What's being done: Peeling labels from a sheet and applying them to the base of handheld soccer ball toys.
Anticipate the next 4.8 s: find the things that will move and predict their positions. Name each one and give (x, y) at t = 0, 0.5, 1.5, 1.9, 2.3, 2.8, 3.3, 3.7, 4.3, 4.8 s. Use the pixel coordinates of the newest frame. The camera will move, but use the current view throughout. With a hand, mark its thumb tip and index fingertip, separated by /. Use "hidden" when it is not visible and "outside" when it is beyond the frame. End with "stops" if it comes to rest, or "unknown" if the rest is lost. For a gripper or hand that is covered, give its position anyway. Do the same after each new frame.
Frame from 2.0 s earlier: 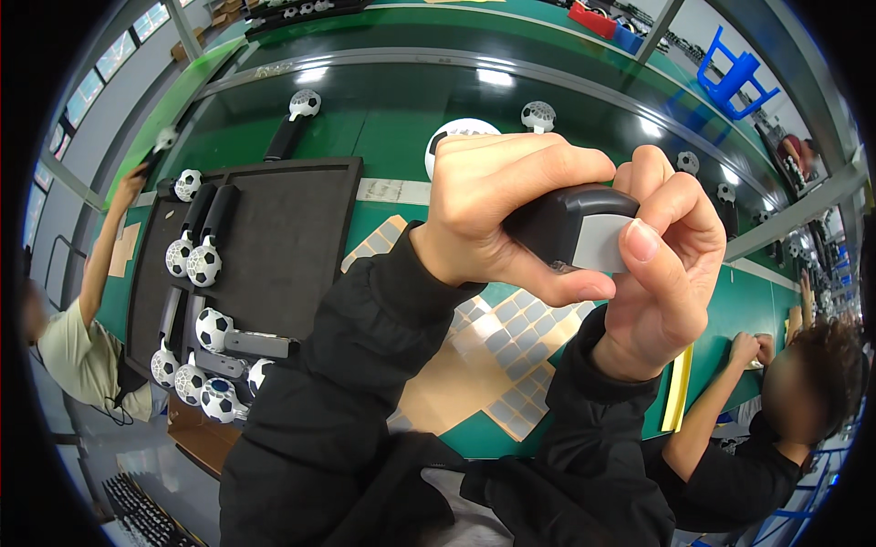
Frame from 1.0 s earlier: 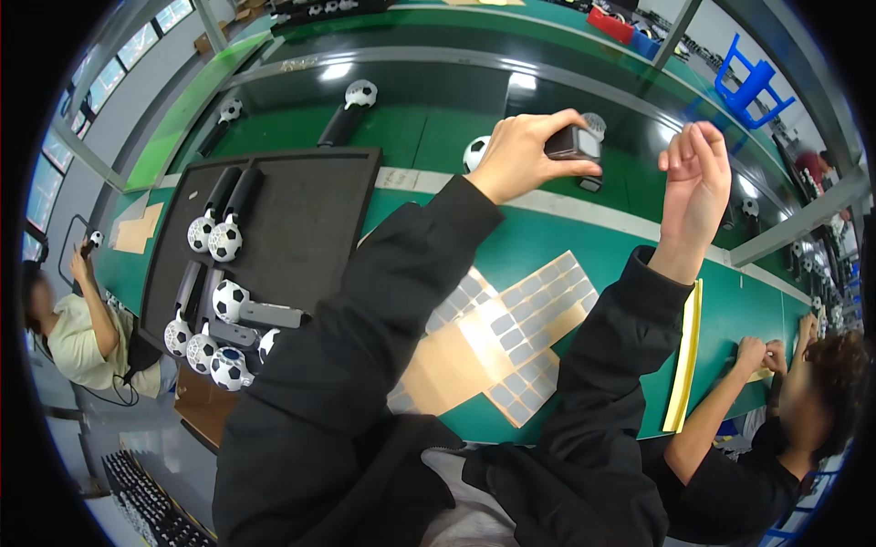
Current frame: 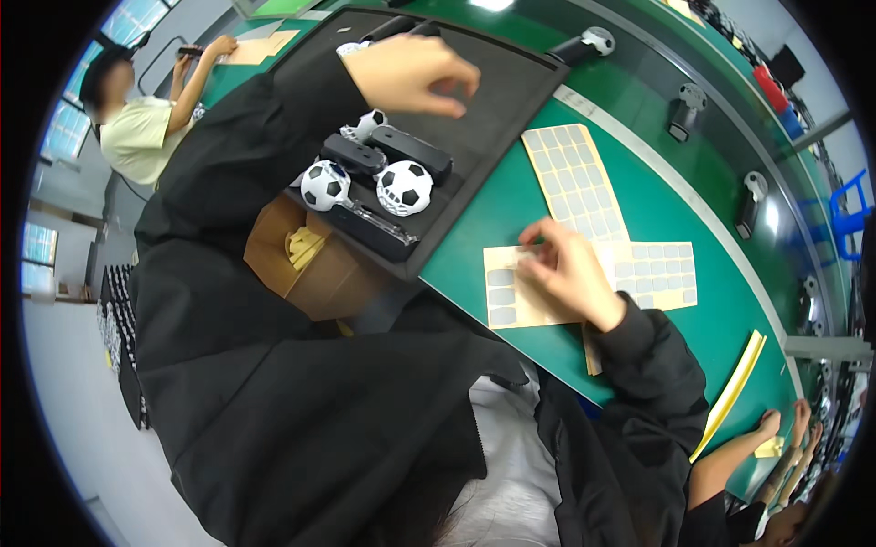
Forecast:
soccer ball toy with black handle: (397, 142) (407, 151) (791, 113) (747, 97) (778, 117) (777, 125) (775, 130) (774, 131) (775, 133) (785, 120)
gray adhesive label: (501, 278) (501, 278) (737, 180) (807, 147) (791, 130) (798, 157) (797, 167) (797, 168) (797, 168) (785, 149)
left hand: (444, 101)/(454, 86) (412, 154)/(418, 147) (787, 65)/(792, 88) (738, 61)/(754, 93) (777, 137)/(783, 128) (750, 184)/(776, 149) (758, 200)/(782, 159) (741, 201)/(784, 158) (744, 201)/(785, 159) (759, 188)/(776, 145)
right hand: (531, 255)/(527, 242) (510, 291)/(505, 272) (517, 302)/(516, 301) (806, 158)/(803, 140) (797, 147)/(794, 141) (801, 173)/(802, 180) (806, 185)/(799, 192) (805, 189)/(799, 191) (804, 188)/(798, 194) (806, 167)/(802, 157)

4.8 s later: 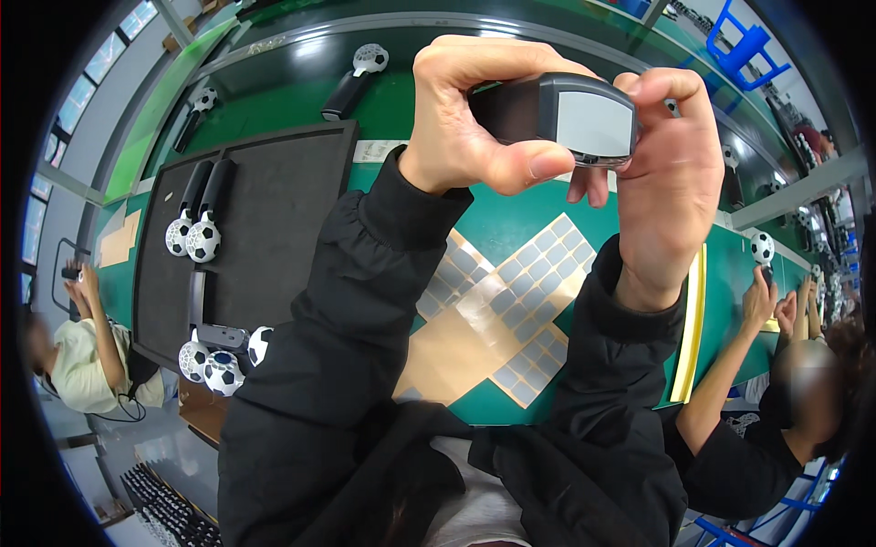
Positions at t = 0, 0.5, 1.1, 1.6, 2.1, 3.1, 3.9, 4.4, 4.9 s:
soccer ball toy with black handle: (541, 115) (512, 64) (499, 118) (499, 118) (499, 118) hidden hidden hidden hidden
soccer ball toy with black handle: (209, 213) (209, 213) (216, 200) (221, 191) (237, 182) (414, 110) (542, 146) (544, 154) (545, 162)
gray adhesive label: (594, 124) (540, 66) hidden hidden hidden hidden hidden hidden hidden
gray adhesive label: hidden hidden (393, 412) (402, 409) (408, 406) (538, 170) (636, 169) (627, 186) (627, 189)
left hand: (588, 181)/(594, 98) (533, 86)/(536, 55) (346, 98)/(342, 81) (238, 175)/(223, 167) outside (507, 49)/(533, 39) (620, 237)/(609, 102) unknown
right hand: (651, 116)/(639, 99) (651, 78)/(643, 71) (442, 216)/(447, 211) (431, 404)/(419, 390) (424, 402)/(412, 387) (568, 197)/(569, 182) (657, 163)/(667, 183) (654, 181)/(665, 197) (660, 186)/(667, 209)

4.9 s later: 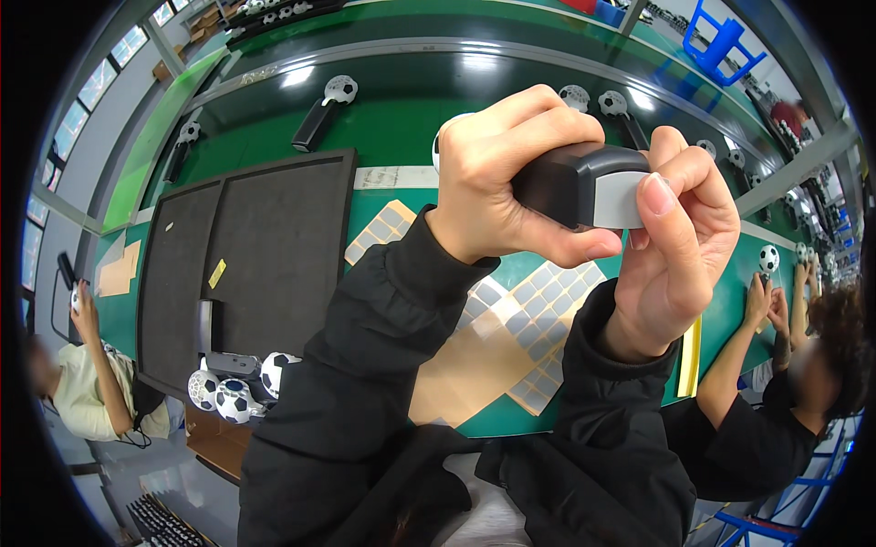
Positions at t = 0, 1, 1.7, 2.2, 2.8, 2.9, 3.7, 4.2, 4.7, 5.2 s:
soccer ball toy with black handle: (545, 181) (542, 164) (532, 144) (506, 152) (556, 199) (578, 184) (563, 120) (577, 114) (592, 122) (623, 175)
gray adhesive label: (619, 200) (573, 169) (540, 127) (516, 136) (578, 147) (594, 135) hidden hidden hidden hidden
left hand: (613, 244)/(598, 146) (593, 194)/(569, 140) (574, 169)/(537, 133) (558, 171)/(520, 142) (514, 133)/(501, 123) (488, 135)/(469, 117) (472, 139)/(450, 119) (493, 151)/(478, 126) (512, 161)/(502, 127) (513, 164)/(507, 131)
right hand: (646, 194)/(654, 213) (602, 146)/(635, 119) (562, 124)/(552, 110) (542, 127)/(531, 118) (578, 161)/(570, 136) (584, 152)/(581, 128) (562, 145)/(568, 136) (556, 135)/(588, 120) (581, 136)/(602, 127) (625, 202)/(637, 189)

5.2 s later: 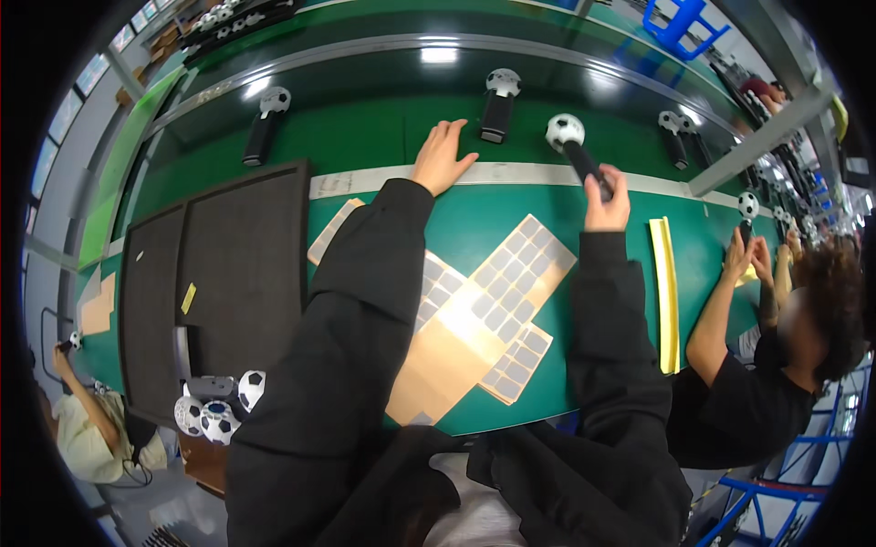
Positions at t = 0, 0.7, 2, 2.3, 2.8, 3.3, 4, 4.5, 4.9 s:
soccer ball toy with black handle: (579, 156) (555, 244) stops
soccer ball toy with black handle: (186, 384) (186, 384) (186, 384) (184, 389) (193, 368) (173, 343) (255, 392) (286, 328) (268, 349)
soccer ball toy with black handle: (230, 388) (230, 388) (230, 388) (230, 388) (267, 338) (420, 242) stops
soccer ball toy with black handle: (226, 425) (226, 425) (226, 425) (226, 425) (226, 425) (226, 425) (386, 295) (353, 283) (277, 283)
left hand: (468, 156)/(459, 123) (424, 112)/(415, 80) (199, 407)/(175, 399) (203, 414)/(179, 400) (206, 369)/(180, 354) (182, 339)/(169, 332) (266, 387)/(244, 341) (316, 352)/(313, 327) (304, 360)/(286, 345)
right hand: (587, 183)/(598, 169) (541, 161)/(547, 148) (549, 125)/(554, 111) (469, 147)/(464, 124) (301, 333)/(247, 309) (293, 430)/(247, 395) (436, 304)/(409, 270) (389, 297)/(370, 260) (317, 297)/(300, 270)

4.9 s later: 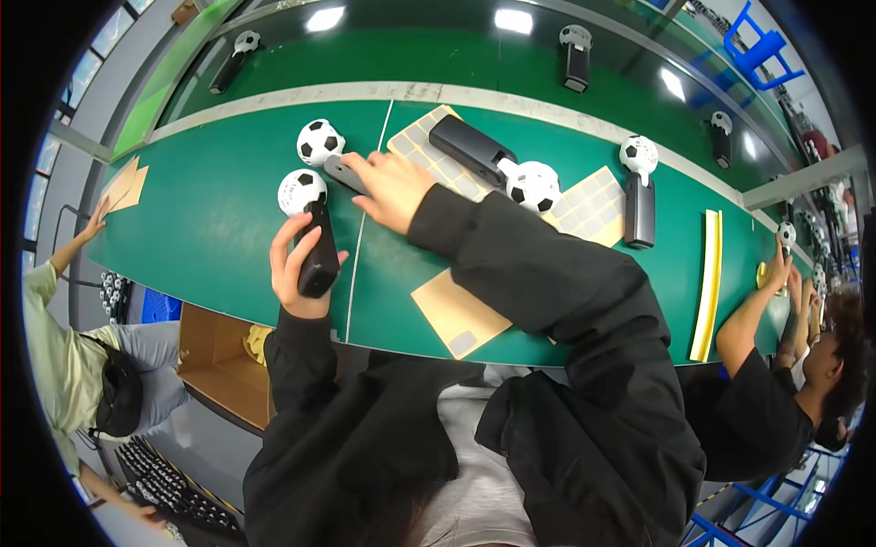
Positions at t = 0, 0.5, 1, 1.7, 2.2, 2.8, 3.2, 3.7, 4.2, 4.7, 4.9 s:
soccer ball toy with black handle: (639, 190) (639, 190) (541, 36) (591, 86) (591, 86) hidden hidden hidden hidden hidden hidden
soccer ball toy with black handle: (311, 230) (343, 240) (358, 243) (379, 277) (455, 285) (458, 267) (491, 304) (498, 314) (497, 315) (494, 322) (502, 309)
gray adhesive label: hidden hidden hidden (553, 232) (547, 234) (546, 227) (573, 256) (533, 336) (532, 337) (513, 345) (513, 335)
left hand: (345, 255)/(331, 231) (386, 272)/(376, 244) (412, 306)/(397, 260) (397, 334)/(408, 244) (436, 195)/(495, 246) (473, 287)/(489, 233) (511, 346)/(510, 260) (525, 372)/(529, 291) (524, 375)/(528, 289) (521, 388)/(524, 298) (505, 388)/(509, 282)
right hand: (373, 195)/(363, 163) (650, 201)/(665, 183) (542, 54)/(549, 34) (561, 237)/(561, 222) (555, 231)/(562, 226) (552, 234)/(560, 211) (560, 259)/(567, 255) (537, 329)/(555, 332) (542, 329)/(554, 333) (531, 331)/(550, 299) (531, 338)/(539, 277)

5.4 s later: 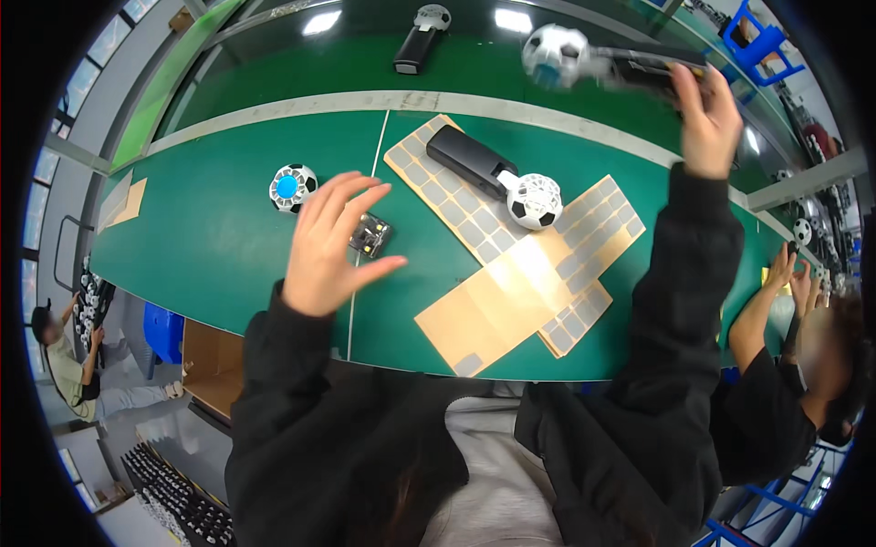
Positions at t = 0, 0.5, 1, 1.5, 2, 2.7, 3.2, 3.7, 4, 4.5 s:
soccer ball toy with black handle: (616, 64) (693, 119) stops
soccer ball toy with black handle: (328, 211) (335, 213) (498, 291) (539, 245) (570, 274) (443, 358) (366, 387) (354, 409) (359, 338) (365, 374)
gray adhesive label: hidden hidden hidden hidden (645, 209) (567, 197) (425, 342) (378, 222) (414, 193) (424, 357)
left hand: (398, 262)/(387, 187) (368, 230)/(357, 190) (473, 224)/(516, 264) (525, 196)/(552, 220) (586, 246)/(588, 229) (496, 317)/(491, 252) (455, 363)/(412, 277) (354, 355)/(432, 239) (444, 343)/(395, 241) (463, 362)/(420, 296)
right hand: (665, 77)/(672, 65) (610, 141)/(608, 134) (575, 231)/(579, 218) (592, 212)/(595, 203) (645, 212)/(646, 206) (573, 196)/(578, 198) (449, 342)/(460, 321) (399, 361)/(396, 250) (413, 281)/(443, 203) (434, 347)/(449, 346)

